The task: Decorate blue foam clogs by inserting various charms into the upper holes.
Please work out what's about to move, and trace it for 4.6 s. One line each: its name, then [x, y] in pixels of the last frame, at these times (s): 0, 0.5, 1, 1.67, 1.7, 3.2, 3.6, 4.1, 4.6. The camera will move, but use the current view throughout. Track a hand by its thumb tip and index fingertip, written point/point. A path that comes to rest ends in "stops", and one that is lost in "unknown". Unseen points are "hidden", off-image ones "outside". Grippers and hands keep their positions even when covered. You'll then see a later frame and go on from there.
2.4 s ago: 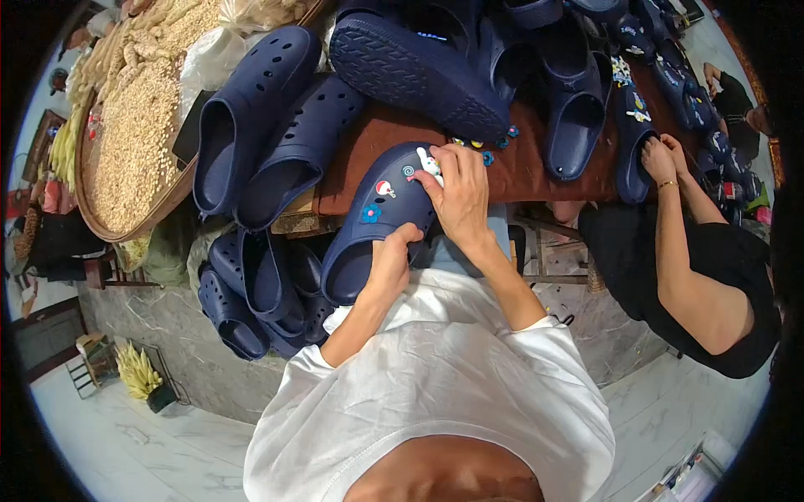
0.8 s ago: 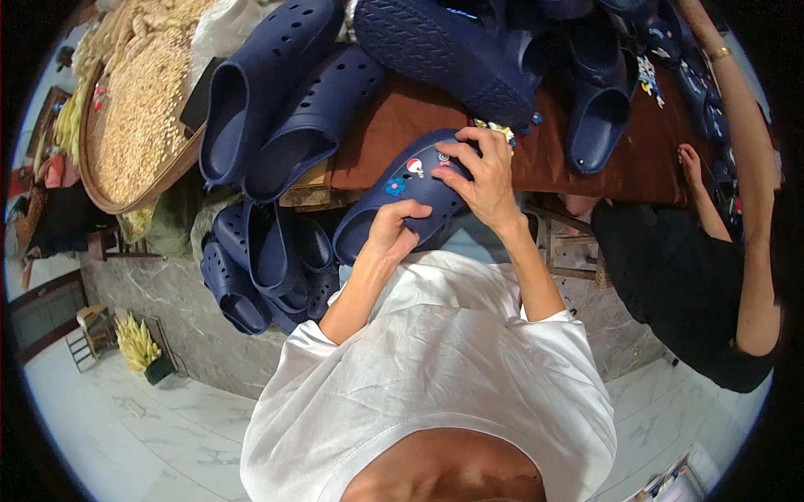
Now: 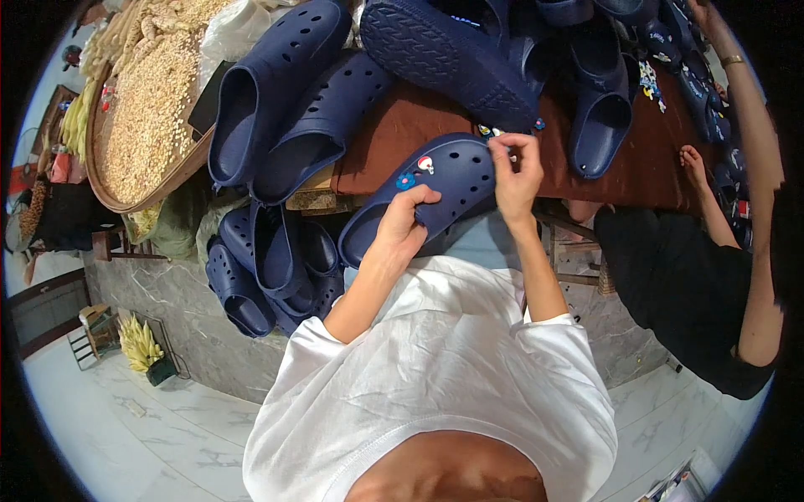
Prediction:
navy foam clog: [421, 195] [421, 193] [409, 192] [429, 185] [429, 185] [430, 187] [438, 182] [389, 160] [241, 25]
red and white charm: [426, 164] [433, 168] [443, 167] [531, 135] [532, 135] hidden hidden hidden hidden
blue flower charm: [406, 182] [412, 187] [417, 181] [417, 177] [417, 177] hidden [530, 138] [522, 139] hidden
left hand: [435, 194]/[438, 176] [443, 192]/[432, 174] [443, 192]/[440, 175] [436, 186]/[436, 173] [432, 186]/[433, 173] [439, 196]/[437, 188] [445, 191]/[435, 182] [376, 164]/[377, 144] outside
right hand: [493, 143]/[500, 142] [502, 144]/[505, 134] [447, 181]/[443, 156] [524, 134]/[530, 130] [526, 134]/[531, 128] [457, 138]/[453, 136] [540, 137]/[541, 123] [535, 143]/[529, 133] [522, 142]/[522, 131]

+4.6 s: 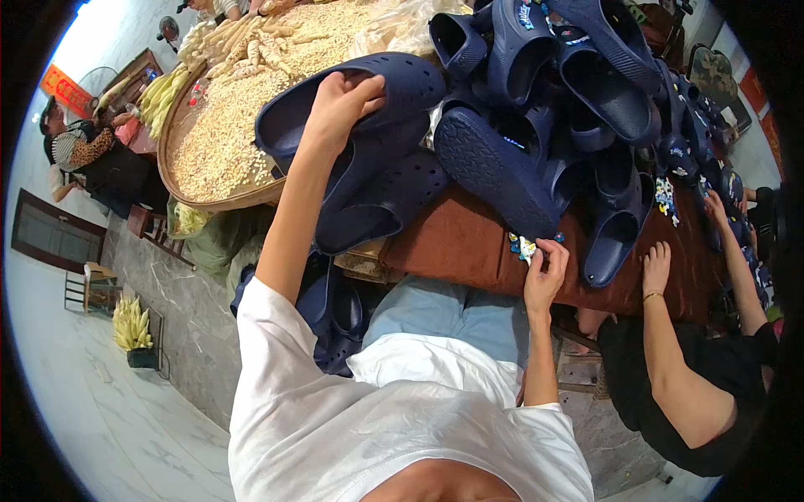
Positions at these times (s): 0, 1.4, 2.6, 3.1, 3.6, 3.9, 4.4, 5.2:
navy foam clog: [352, 103] [384, 91] [393, 113] stops
navy foam clog: [496, 172] [497, 172] [461, 260] [464, 245] stops
left hand: [379, 77]/[374, 78] [417, 76]/[404, 56] [441, 290]/[436, 237] [454, 292]/[452, 267] [473, 256]/[473, 261] [469, 256]/[470, 257] [464, 258]/[468, 262] [471, 266]/[473, 264]
right hand: [540, 250]/[541, 242] [531, 226]/[556, 212] [504, 274]/[509, 266] [495, 257]/[497, 256] [476, 262]/[489, 265] [472, 264]/[489, 266] [471, 263]/[490, 265] [486, 260]/[490, 264]

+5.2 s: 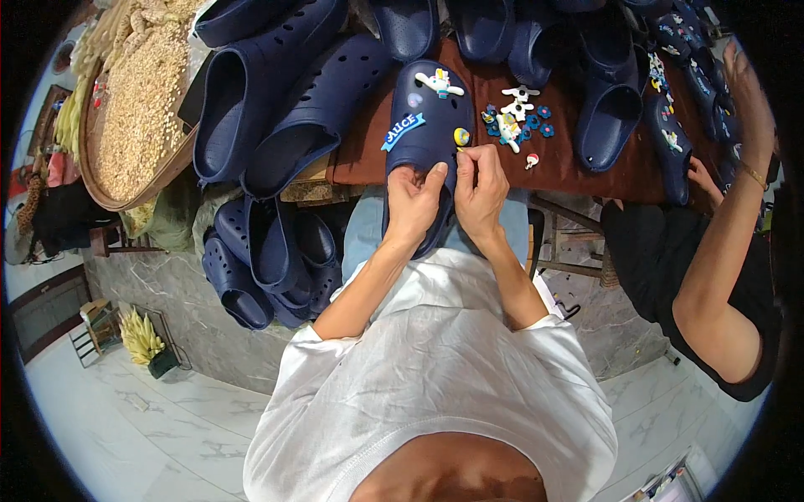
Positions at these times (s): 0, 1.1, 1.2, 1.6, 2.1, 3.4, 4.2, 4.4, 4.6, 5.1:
navy foam clog: [425, 146] [437, 145] [441, 150] [434, 143] [433, 142] [436, 132] [432, 153] stops
yellow disc charm: [462, 149] [503, 115] [509, 120] [533, 142] stops
yellow and blue ball charm: [461, 136] [465, 146] [473, 147] [475, 138] [475, 139] hidden hidden hidden hidden hidden
white puppy charm: [440, 83] [454, 90] [466, 90] [465, 87] [461, 85] [451, 75] [440, 69] [448, 68] stops
lilac heart charm: [415, 100] [426, 103] [434, 102] [438, 97] [434, 95] [429, 88] stops
blue Alice banner charm: [403, 129] [414, 131] [421, 129] [423, 119] [416, 116] [418, 112] [410, 115] [416, 114] stops
left hand: [444, 164]/[445, 160] [452, 172]/[444, 151] [458, 171]/[449, 149] [460, 149]/[458, 137] [449, 144]/[450, 144] [417, 227]/[442, 185] unknown
right hand: [461, 153]/[466, 157] [507, 120]/[508, 118] [518, 122]/[522, 118] [466, 136]/[485, 134] [469, 141]/[483, 134] [474, 134]/[479, 126] [426, 104]/[421, 94] [430, 106]/[428, 95] [446, 101]/[445, 89] [450, 85]/[449, 59]

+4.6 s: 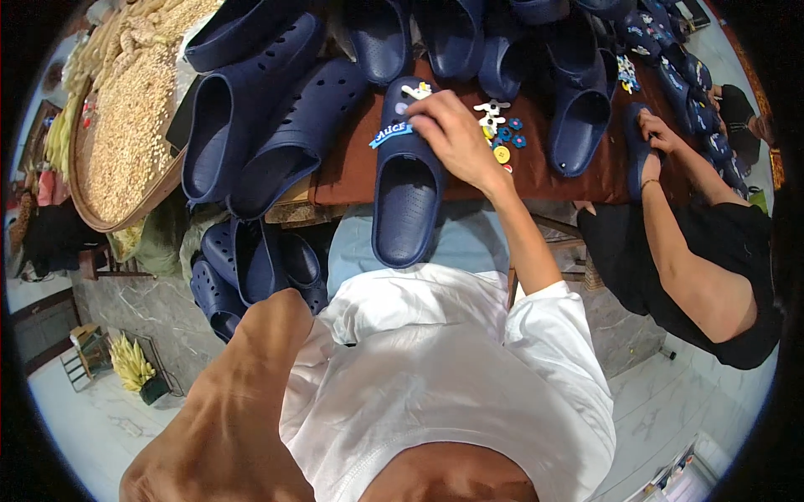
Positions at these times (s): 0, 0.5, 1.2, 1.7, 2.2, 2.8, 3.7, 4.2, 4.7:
white puppy charm: [418, 92] [418, 94] [428, 96] [437, 95] [445, 101] [479, 107] hidden hidden hidden
lilac heart charm: [402, 108] [402, 109] [411, 106] [416, 104] [419, 109] [416, 107] [418, 112] hidden hidden
right hand: [419, 120]/[417, 110] [423, 105]/[421, 80] [434, 103]/[432, 81] [423, 93]/[438, 87] [431, 96]/[448, 94] [467, 97]/[480, 95] [398, 112]/[416, 109] [452, 97]/[468, 108] [405, 143]/[407, 126]

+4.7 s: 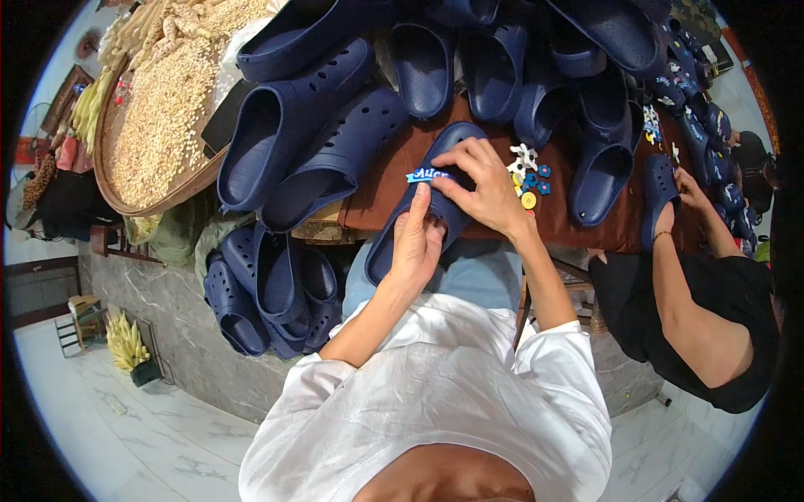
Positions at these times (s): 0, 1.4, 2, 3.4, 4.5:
navy foam clog: [427, 201] [436, 198] [437, 195] [425, 92] [426, 95]
blue Alice banner charm: [426, 176] [421, 185] [534, 163] hidden hidden
left hand: [420, 186]/[432, 180] [424, 203]/[426, 188] [412, 180]/[426, 174] [428, 120]/[431, 107] [440, 197]/[449, 172]
right hand: [441, 181]/[444, 164] [423, 185]/[429, 178] [533, 168]/[538, 156] [531, 145]/[536, 135] [616, 36]/[645, 17]

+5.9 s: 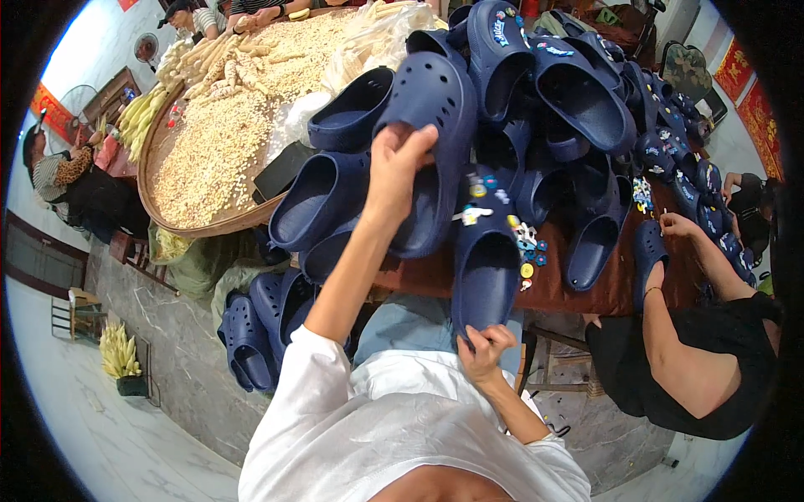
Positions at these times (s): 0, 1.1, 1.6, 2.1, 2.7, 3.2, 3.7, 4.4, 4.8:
navy foam clog: [427, 144] [475, 86] [474, 105] [474, 105] hidden hidden hidden hidden hidden
navy foam clog with charms: [485, 251] [462, 247] [464, 239] [447, 255] stops
red and white charm: [513, 222] [488, 238] [489, 238] [472, 265] hidden hidden hidden hidden hidden
yellow and blue ball charm: [502, 197] [490, 223] [490, 224] [476, 252] [474, 255] [473, 255] [475, 254] [479, 255] [493, 257]
left hand: [429, 129]/[429, 118] [428, 45]/[428, 42] [471, 284]/[473, 272] [466, 261]/[467, 260] [455, 267]/[457, 281] [461, 264]/[457, 261] stops
right hand: [462, 336]/[468, 329] [441, 334]/[448, 318] [494, 249]/[498, 247] [466, 267]/[473, 272] [468, 265]/[475, 272] [512, 256]/[513, 257] [472, 252]/[486, 259] [474, 256]/[484, 259] [492, 254]/[494, 258]

